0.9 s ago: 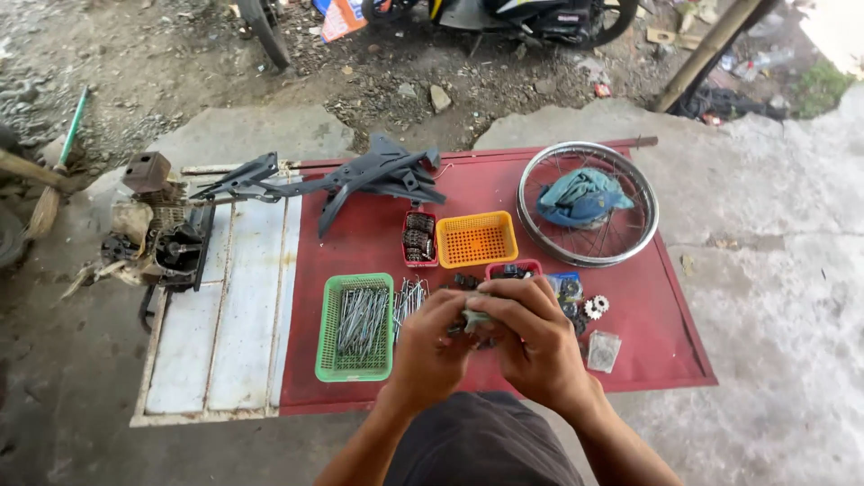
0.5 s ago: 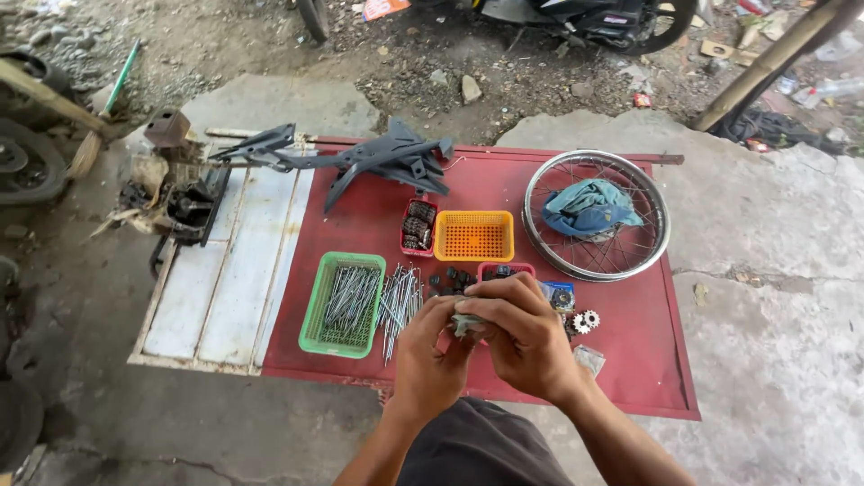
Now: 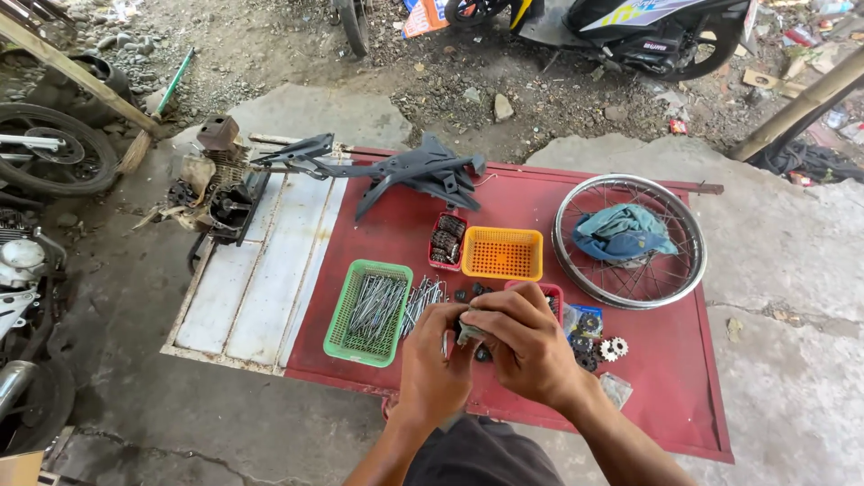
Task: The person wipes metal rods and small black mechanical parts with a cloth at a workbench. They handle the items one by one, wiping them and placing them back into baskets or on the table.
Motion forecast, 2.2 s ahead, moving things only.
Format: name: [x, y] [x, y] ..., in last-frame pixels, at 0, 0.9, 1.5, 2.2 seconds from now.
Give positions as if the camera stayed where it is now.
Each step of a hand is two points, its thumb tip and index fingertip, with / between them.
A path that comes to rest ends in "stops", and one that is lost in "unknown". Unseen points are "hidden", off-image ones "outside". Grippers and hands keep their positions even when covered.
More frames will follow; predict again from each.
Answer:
small grey-green cloth: [471, 332] [324, 321] [422, 320] [497, 331]
small black mechanical part: hidden [330, 314] [410, 307] [463, 331]
left hand: [474, 341]/[473, 312] [346, 324]/[346, 303] [418, 326]/[423, 298] [472, 353]/[469, 318]
right hand: [480, 331]/[463, 317] [325, 318]/[326, 308] [411, 328]/[417, 303] [493, 337]/[491, 320]

